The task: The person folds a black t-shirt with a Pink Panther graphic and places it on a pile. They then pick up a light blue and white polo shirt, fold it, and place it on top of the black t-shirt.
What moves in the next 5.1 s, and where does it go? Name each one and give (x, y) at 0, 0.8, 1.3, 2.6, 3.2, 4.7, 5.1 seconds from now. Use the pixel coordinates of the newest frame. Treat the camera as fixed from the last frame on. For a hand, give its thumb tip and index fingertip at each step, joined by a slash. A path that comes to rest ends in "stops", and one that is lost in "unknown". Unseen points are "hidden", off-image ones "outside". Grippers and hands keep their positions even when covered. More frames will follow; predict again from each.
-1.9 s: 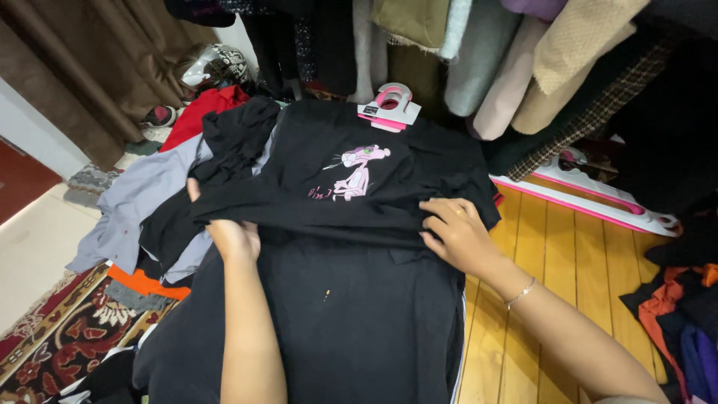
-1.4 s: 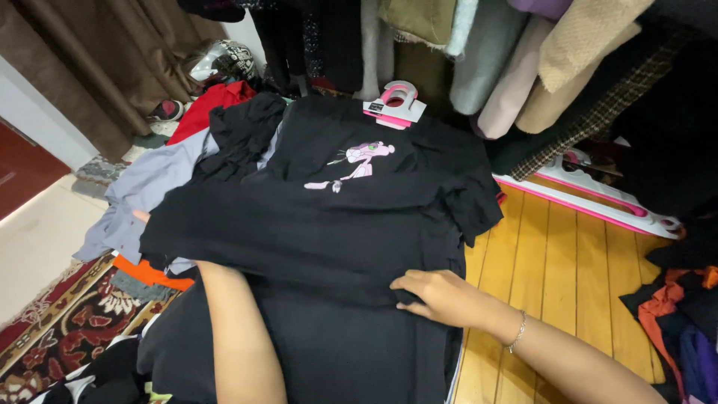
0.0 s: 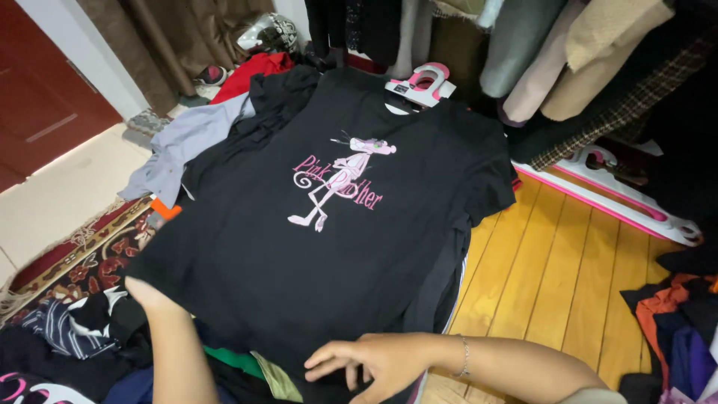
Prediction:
black Pink Panther t-shirt: (331, 219) (334, 217) (339, 202) (341, 193) (350, 199) (356, 192) (354, 190)
left hand: (128, 258)/(145, 246) (305, 171)/(309, 155) (357, 186)/(360, 173) (405, 199)/(405, 158) (434, 210)/(442, 177) (470, 193)/(477, 172) (442, 163)/(446, 143)
right hand: outside/(308, 366) (459, 129)/(461, 115) (441, 144)/(462, 106) (470, 138)/(479, 121) (534, 182)/(532, 183) (523, 147)/(531, 143) (472, 134)/(467, 124)

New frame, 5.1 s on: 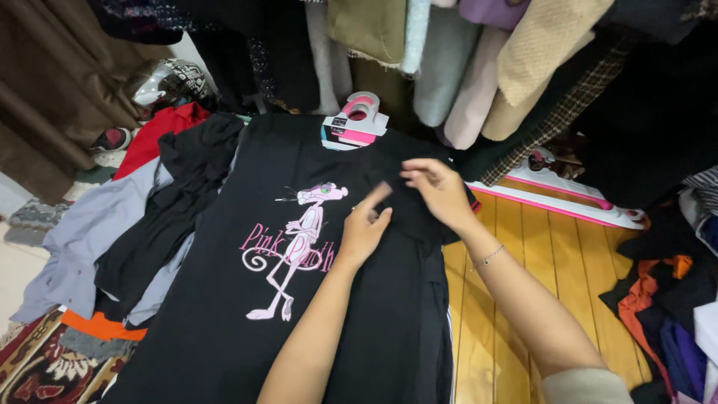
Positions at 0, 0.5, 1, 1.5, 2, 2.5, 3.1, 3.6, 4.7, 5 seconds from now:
black Pink Panther t-shirt: (303, 258) (302, 258) (303, 257) (347, 270) stops
black and white striped shirt: (702, 189) (702, 189) (702, 189) (702, 189) (702, 189) (702, 189) outside outside (630, 265) (630, 265)
left hand: (391, 210)/(388, 186) (381, 206)/(382, 190) (403, 216)/(392, 186) (412, 231)/(395, 202) (454, 251)/(463, 229) (699, 352)/(699, 337) outside (714, 307)/outside outside/(717, 232) outside
right hand: (414, 173)/(406, 163) (388, 256)/(389, 248) (408, 185)/(418, 154) (416, 180)/(425, 147) (507, 250)/(516, 209) outside outside outside outside outside

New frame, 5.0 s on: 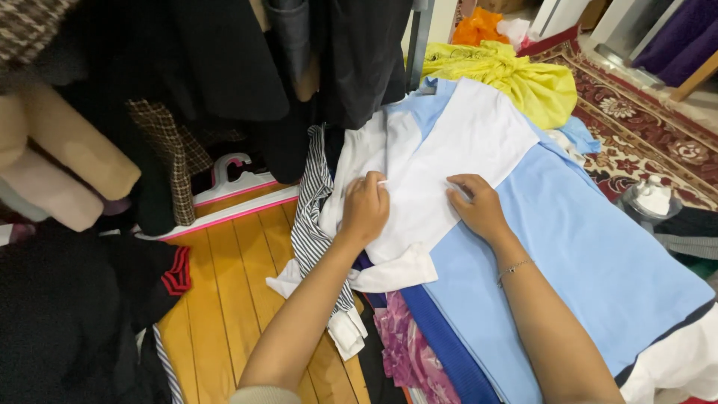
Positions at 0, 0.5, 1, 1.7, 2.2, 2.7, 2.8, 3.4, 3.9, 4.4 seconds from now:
light blue and white shirt: (533, 236) (536, 241) (511, 252) (512, 275) (479, 292) (384, 327) (344, 328) (277, 337) (292, 325) (290, 329)
left hand: (384, 186)/(384, 181) (362, 232)/(365, 228) (395, 286)/(382, 283) (404, 333)/(390, 337) (360, 309)/(362, 304) (219, 299)/(240, 295) (166, 305)/(197, 299) (58, 329)/(80, 335) (112, 374)/(112, 354) (168, 373)/(164, 359)
right hand: (450, 190)/(449, 180) (476, 180)/(473, 171) (499, 197)/(510, 159) (470, 195)/(482, 197) (442, 201)/(457, 201) (369, 187)/(378, 189) (342, 195)/(350, 196) (345, 170)/(355, 172) (412, 206)/(419, 191) (338, 250)/(337, 206)

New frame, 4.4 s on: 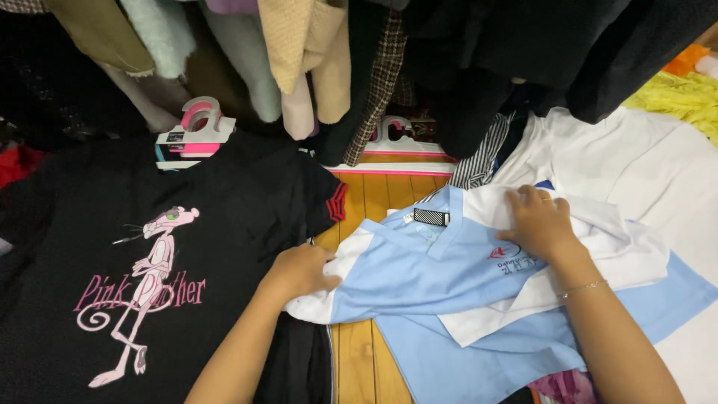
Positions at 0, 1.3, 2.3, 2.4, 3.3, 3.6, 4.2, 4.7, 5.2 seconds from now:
light blue and white shirt: (471, 286) (453, 272) stops
left hand: (338, 280)/(329, 269) (268, 265)/(264, 208) (244, 199)/(236, 181) (258, 223)/(235, 180) (278, 221)/(272, 215) (256, 206)/(258, 203) (169, 196)/(161, 177) (220, 212)/(223, 239) (288, 230)/(282, 244)
right hand: (495, 237)/(509, 195) (529, 272)/(528, 254) (670, 172)/(711, 173) (658, 169)/(688, 161) (588, 177)/(631, 152) (546, 224)/(566, 197) (543, 221)/(563, 197) (569, 210)/(594, 200) (585, 211)/(586, 201)

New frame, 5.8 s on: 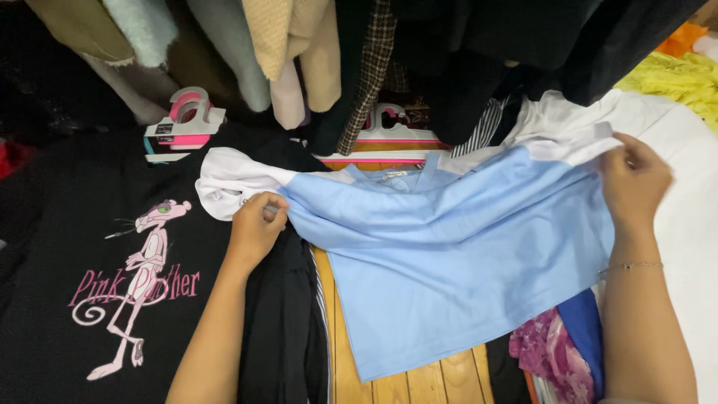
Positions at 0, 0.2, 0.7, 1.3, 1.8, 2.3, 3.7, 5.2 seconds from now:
light blue and white shirt: (449, 252) (447, 253) (440, 255) (416, 240) (418, 235) (422, 239) (426, 224) (410, 278)
left hand: (281, 213)/(287, 210) (299, 217)/(286, 231) (292, 206)/(292, 212) (262, 183)/(261, 206) (274, 216)/(286, 181) (271, 213)/(272, 188) (230, 211)/(225, 207) (363, 197)/(364, 190)
right hand: (617, 152)/(613, 135) (583, 163)/(604, 153) (540, 194)/(566, 171) (504, 212)/(529, 211) (563, 154)/(576, 132) (560, 204)/(547, 179) (601, 192)/(599, 190) (425, 173)/(421, 166)

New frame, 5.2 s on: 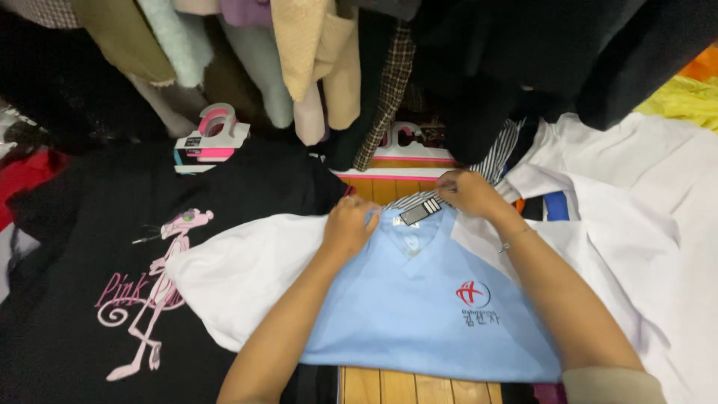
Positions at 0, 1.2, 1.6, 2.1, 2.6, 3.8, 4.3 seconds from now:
white plastic hanger: (404, 157) (399, 153) (400, 156) (397, 171) (414, 178) (458, 214) (443, 222)
left hand: (377, 215)/(377, 208) (370, 221)/(372, 215) (369, 221)/(372, 215) (371, 221)/(371, 215) (363, 227)/(362, 216) (356, 218)/(360, 200) (377, 221)/(377, 200)
right hand: (438, 193)/(435, 186) (454, 172)/(453, 166) (430, 185)/(432, 177) (405, 205)/(419, 204) (442, 199)/(454, 194) (539, 259)/(542, 250) (514, 268)/(518, 257)

